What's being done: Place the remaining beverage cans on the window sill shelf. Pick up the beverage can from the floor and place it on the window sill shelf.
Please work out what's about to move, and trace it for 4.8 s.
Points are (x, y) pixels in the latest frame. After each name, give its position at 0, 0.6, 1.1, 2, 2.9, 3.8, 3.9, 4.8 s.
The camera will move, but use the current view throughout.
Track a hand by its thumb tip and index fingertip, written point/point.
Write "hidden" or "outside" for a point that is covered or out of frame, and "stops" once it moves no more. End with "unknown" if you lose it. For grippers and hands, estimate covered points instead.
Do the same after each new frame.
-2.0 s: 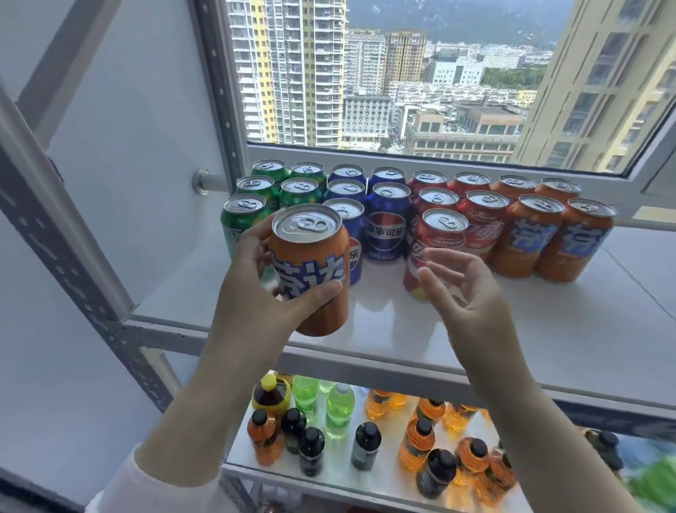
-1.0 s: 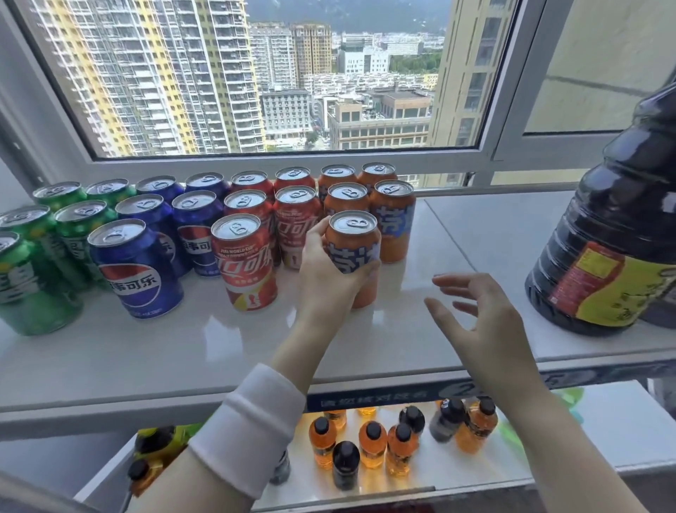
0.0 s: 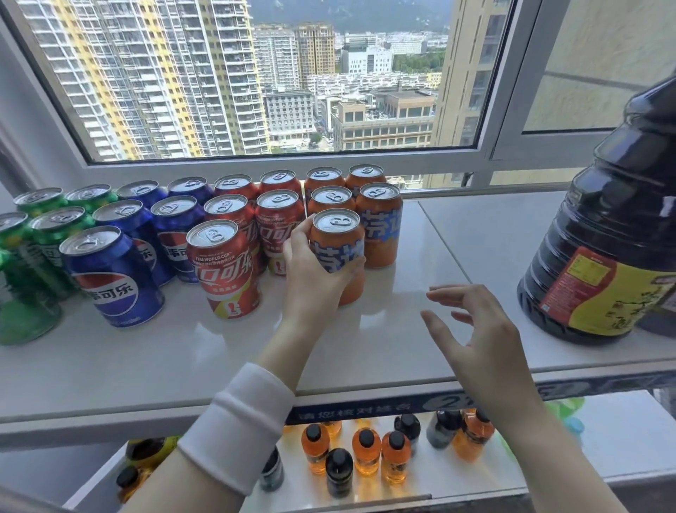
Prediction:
left hand: (364, 259)/(318, 214) (350, 281)/(299, 228) (247, 422)/(224, 356) outside outside outside outside outside
right hand: (423, 311)/(425, 295) (413, 334)/(420, 312) (324, 444)/(342, 405) outside outside outside outside outside

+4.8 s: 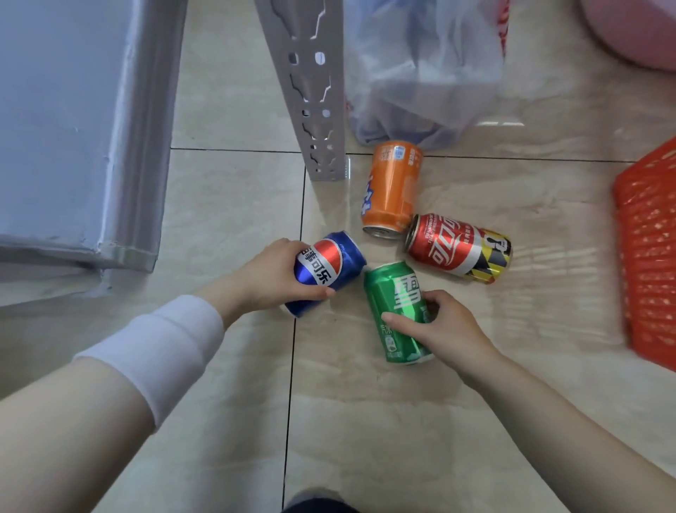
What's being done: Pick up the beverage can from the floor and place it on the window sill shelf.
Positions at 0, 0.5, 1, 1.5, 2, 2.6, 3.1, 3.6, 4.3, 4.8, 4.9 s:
blue Pepsi can: (323, 271) outside hidden hidden hidden hidden hidden hidden hidden hidden hidden
green Sprite can: (399, 312) outside hidden hidden hidden hidden hidden hidden hidden hidden hidden
left hand: (333, 293)/(319, 263) outside/(280, 463) unknown

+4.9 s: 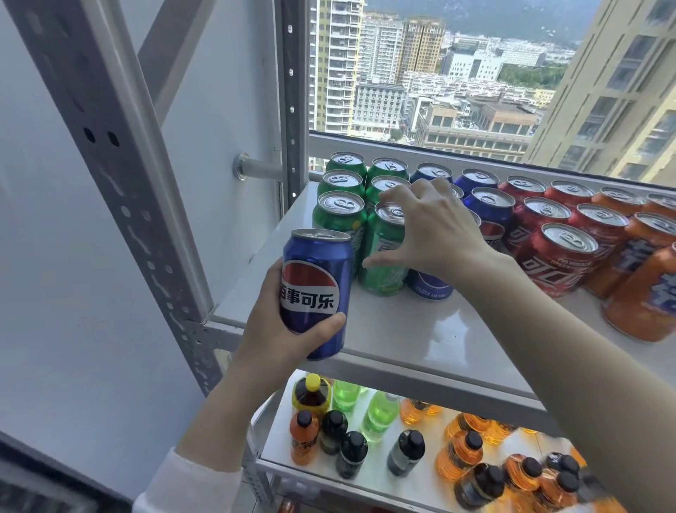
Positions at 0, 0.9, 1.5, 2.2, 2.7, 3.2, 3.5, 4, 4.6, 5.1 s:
blue Pepsi can: (315, 292) (331, 297) (503, 288) (498, 270) (486, 274) (486, 271) (484, 265) (484, 261) (484, 261) (490, 265)
green Sprite can: (386, 249) (414, 226) stops
left hand: (344, 319)/(313, 267) (357, 329)/(329, 270) (554, 348)/(494, 256) (465, 237)/(469, 199) (460, 252)/(459, 221) (463, 247)/(462, 219) (464, 247)/(464, 220) (466, 248)/(464, 220) (468, 252)/(468, 218) (474, 295)/(469, 251)
right hand: (360, 262)/(381, 195) (394, 239)/(399, 174) (537, 288)/(502, 229) (503, 268)/(497, 211) (493, 275)/(493, 219) (491, 271)/(495, 218) (489, 264)/(494, 214) (488, 258)/(500, 213) (485, 258)/(497, 194) (530, 294)/(572, 237)

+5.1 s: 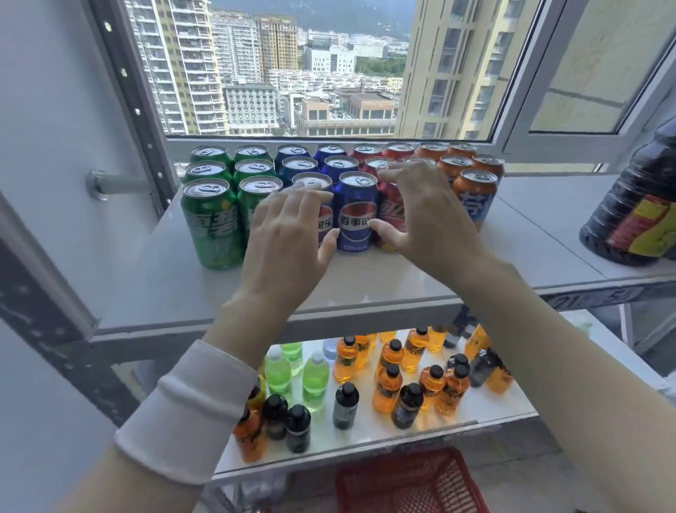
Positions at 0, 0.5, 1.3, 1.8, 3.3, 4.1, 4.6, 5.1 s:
left hand: (332, 233)/(321, 201) (293, 418)/(278, 360) outside outside outside outside outside outside
right hand: (371, 222)/(386, 174) (364, 386)/(384, 321) outside outside outside outside outside outside

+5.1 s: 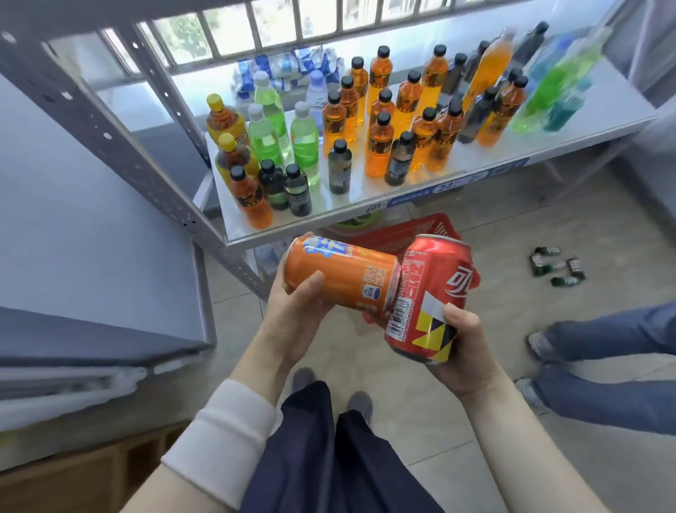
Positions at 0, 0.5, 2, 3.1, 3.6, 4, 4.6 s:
orange Fanta can: (342, 274) (363, 149) outside outside outside outside outside
red Coca-Cola can: (428, 298) (455, 175) outside outside outside stops
left hand: (333, 274)/(326, 244) (357, 80)/(359, 124) outside outside outside outside outside
right hand: (444, 311)/(399, 274) (474, 173)/(423, 169) outside outside outside outside outside

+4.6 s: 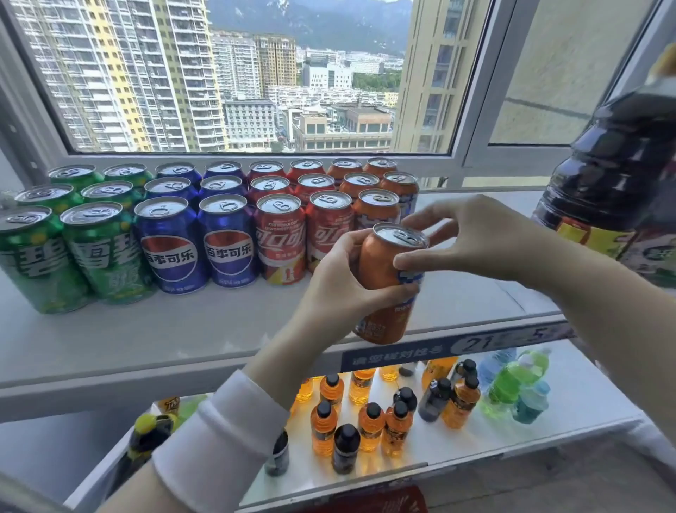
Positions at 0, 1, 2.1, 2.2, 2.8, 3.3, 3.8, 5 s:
green Sprite can: (109, 254) (109, 254) (109, 254) (109, 254) (110, 251) (109, 267) (94, 273) (110, 276)
orange Fanta can: (389, 282) (413, 234) (423, 233) (423, 233) hidden hidden hidden hidden
green Sprite can: (42, 261) (42, 261) (42, 261) (42, 261) (49, 259) (30, 275) outside (36, 288)
green Sprite can: (51, 201) (51, 201) (51, 201) (51, 201) (51, 201) (51, 201) (51, 201) (34, 219)
green Sprite can: (111, 197) (111, 197) (111, 197) (111, 197) (111, 197) (111, 197) (111, 197) (90, 213)
left hand: (412, 290)/(380, 235) (390, 226)/(392, 187) unknown
right hand: (395, 263)/(389, 225) (402, 209)/(429, 199) unknown

